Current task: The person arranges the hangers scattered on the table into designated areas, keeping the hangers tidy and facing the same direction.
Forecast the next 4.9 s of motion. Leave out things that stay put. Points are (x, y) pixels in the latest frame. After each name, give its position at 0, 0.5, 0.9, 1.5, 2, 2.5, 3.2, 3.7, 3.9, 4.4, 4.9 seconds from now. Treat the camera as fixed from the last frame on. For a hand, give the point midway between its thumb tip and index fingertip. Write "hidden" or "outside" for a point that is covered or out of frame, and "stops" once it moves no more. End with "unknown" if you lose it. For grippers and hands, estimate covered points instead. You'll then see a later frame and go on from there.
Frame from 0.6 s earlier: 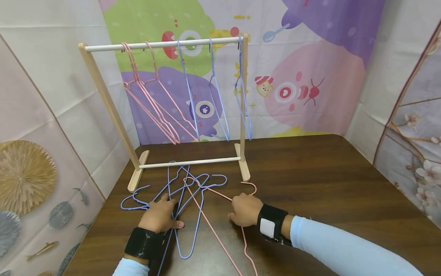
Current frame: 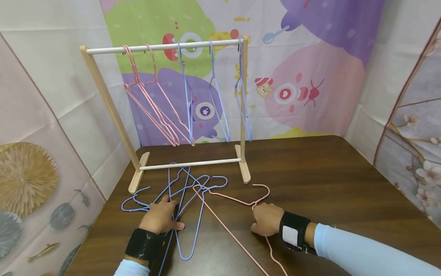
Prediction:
pink wire hanger: (245, 222) (270, 217) (285, 213) (294, 213) (301, 206) (301, 197) (274, 198) (259, 203) (251, 206) (223, 188) (181, 149)
right hand: (253, 222) (281, 215) (301, 214) (320, 227) (324, 221) (326, 209) (313, 208) (306, 216) (301, 218) (278, 203) (230, 169)

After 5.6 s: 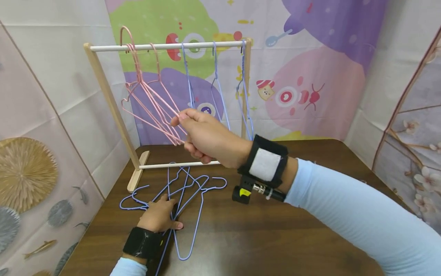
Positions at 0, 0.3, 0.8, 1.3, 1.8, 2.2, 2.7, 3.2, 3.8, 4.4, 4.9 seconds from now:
pink wire hanger: (148, 106) (139, 94) (136, 87) (138, 89) (142, 92) (136, 107) (146, 108) stops
blue wire hanger: (170, 209) (170, 209) (170, 209) (170, 209) (170, 209) (170, 209) (170, 209) (170, 209) (174, 211) (181, 217) (187, 217)
blue wire hanger: (187, 204) (187, 204) (187, 204) (187, 204) (187, 204) (187, 204) (187, 204) (187, 204) (195, 201) (204, 203) (210, 201)
blue wire hanger: (165, 215) (165, 215) (165, 215) (165, 215) (165, 215) (165, 215) (165, 215) (165, 215) (170, 217) (184, 212) (188, 211)
left hand: (180, 210) (179, 210) (179, 210) (179, 211) (179, 211) (179, 211) (179, 211) (179, 207) (180, 201) (178, 201) (179, 205)
right hand: (175, 122) (161, 107) (149, 100) (145, 99) (146, 111) (143, 126) (151, 144) (179, 166) (198, 187) (187, 231) (188, 250)

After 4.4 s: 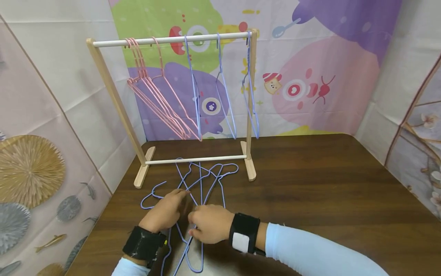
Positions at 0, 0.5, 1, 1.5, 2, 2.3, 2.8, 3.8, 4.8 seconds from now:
blue wire hanger: (186, 213) (192, 213) (192, 215) (195, 211) (211, 212) (216, 213) (224, 212) (234, 204) (262, 173)
blue wire hanger: (209, 199) (215, 198) (215, 196) (216, 192) stops
left hand: (183, 197) (184, 202) (176, 212) (183, 207) (202, 204) (208, 204) (208, 198) (212, 210) (213, 211)
right hand: (192, 227) (193, 246) (214, 228) (208, 223) (201, 230) (206, 224) (215, 221) (244, 224) (263, 191)

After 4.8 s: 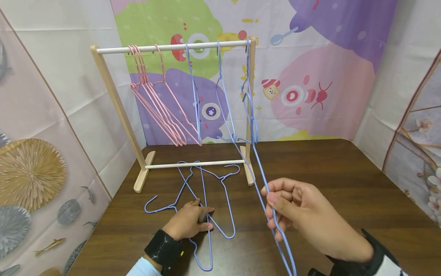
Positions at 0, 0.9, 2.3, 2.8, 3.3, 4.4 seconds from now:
blue wire hanger: (260, 176) (246, 127) (243, 104) (239, 111) stops
right hand: (262, 194) (239, 126) (238, 100) (247, 104) (252, 143) (234, 229)

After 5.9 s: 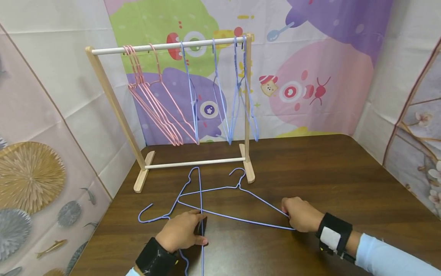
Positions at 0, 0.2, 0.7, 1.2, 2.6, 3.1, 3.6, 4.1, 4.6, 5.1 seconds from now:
blue wire hanger: (238, 205) (240, 204) (241, 204) (240, 206) (248, 197) (261, 187) (261, 193) (247, 201) (236, 183) (227, 145)
blue wire hanger: (187, 219) (188, 218) (187, 217) (180, 217) (184, 214) (179, 214) stops
left hand: (206, 224) (205, 225) (203, 197) (196, 198) (206, 190) (197, 189) stops
right hand: (283, 213) (286, 210) (278, 205) (274, 210) (285, 195) (300, 184) (307, 191) (296, 204) (290, 193) (259, 153)

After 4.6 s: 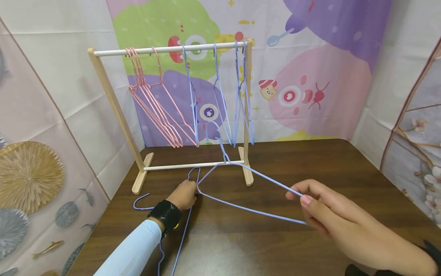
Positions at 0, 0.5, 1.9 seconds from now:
blue wire hanger: (236, 186) (227, 147) (210, 98)
right hand: (289, 196) (259, 155) (223, 90)

